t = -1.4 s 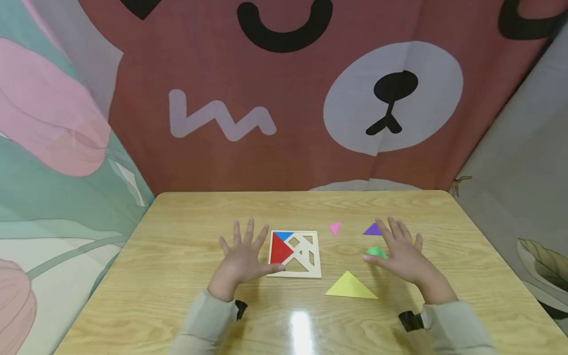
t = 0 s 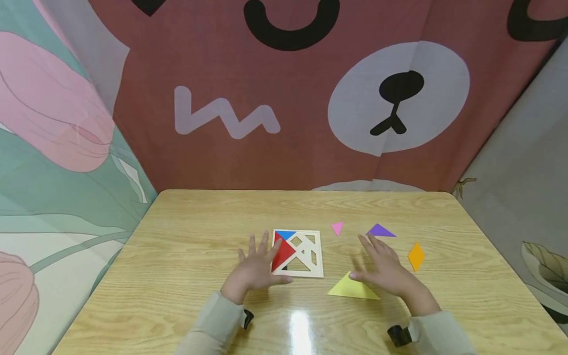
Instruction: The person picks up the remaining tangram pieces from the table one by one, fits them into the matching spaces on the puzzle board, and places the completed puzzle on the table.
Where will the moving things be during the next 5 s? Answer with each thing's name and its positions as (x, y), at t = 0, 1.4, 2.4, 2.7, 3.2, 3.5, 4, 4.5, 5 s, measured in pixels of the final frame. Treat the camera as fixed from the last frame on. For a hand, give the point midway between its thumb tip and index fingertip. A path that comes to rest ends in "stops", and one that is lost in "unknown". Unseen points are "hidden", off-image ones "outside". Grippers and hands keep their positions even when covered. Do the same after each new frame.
right hand: (358, 255) (347, 271) (351, 282) stops

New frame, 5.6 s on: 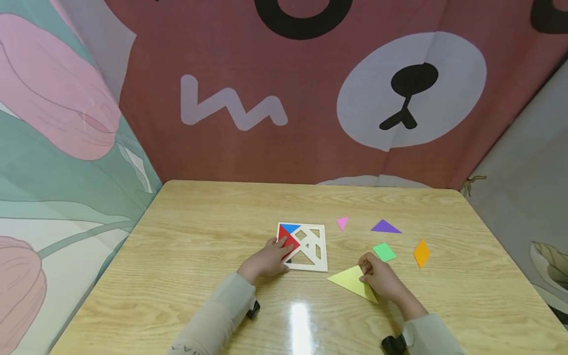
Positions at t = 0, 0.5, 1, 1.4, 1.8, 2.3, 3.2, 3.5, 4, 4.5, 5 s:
large yellow triangle piece: (354, 282) (351, 281) (350, 280) (347, 280) (343, 278) (340, 273) (334, 267) (330, 267) (321, 262) (318, 261) (316, 259)
right hand: (363, 273) (362, 271) (359, 269) (355, 269) (352, 268) (349, 263) (343, 258) (338, 257) (328, 252) (327, 250) (323, 249)

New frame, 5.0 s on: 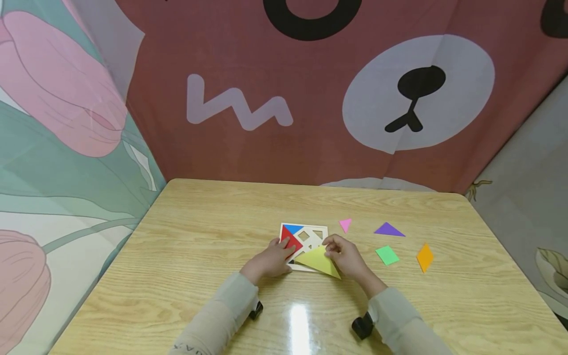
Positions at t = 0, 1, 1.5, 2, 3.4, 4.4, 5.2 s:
large yellow triangle piece: (319, 260) (314, 260) (313, 260) (309, 260) stops
right hand: (326, 250) (321, 249) (319, 250) (316, 249) (310, 249) stops

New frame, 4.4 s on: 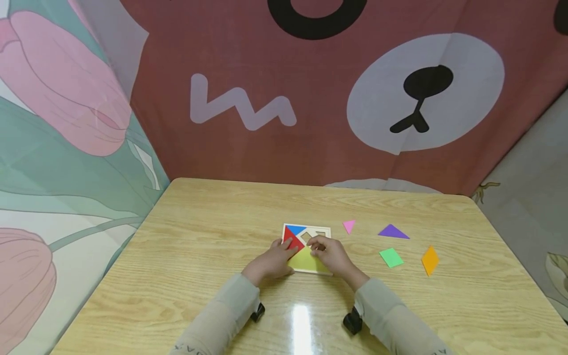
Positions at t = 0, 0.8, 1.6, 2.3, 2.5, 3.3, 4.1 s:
right hand: (311, 249) (310, 249) (309, 252) (307, 256) (307, 257) (312, 261) (321, 260)

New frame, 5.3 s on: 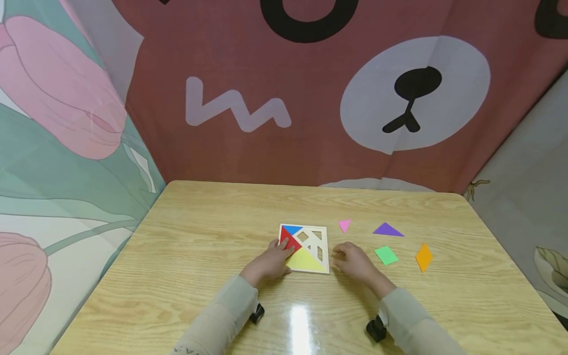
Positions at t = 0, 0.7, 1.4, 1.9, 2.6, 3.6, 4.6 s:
right hand: (335, 257) (347, 256) (354, 255) (362, 255) (371, 255) (384, 256) (392, 255)

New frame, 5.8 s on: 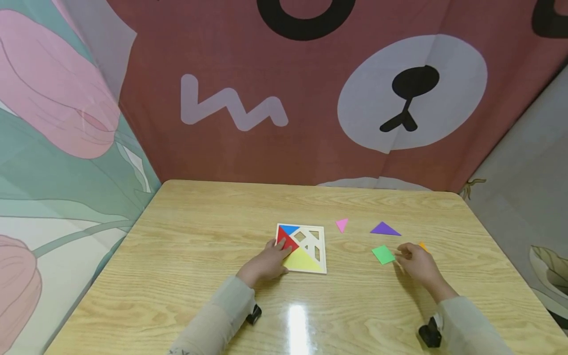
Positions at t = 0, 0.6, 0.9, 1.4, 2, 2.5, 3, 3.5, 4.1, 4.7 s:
right hand: (400, 254) (406, 253) (409, 252) (412, 253) (417, 253) (422, 253) (424, 252) (426, 254) (427, 260) (428, 259)

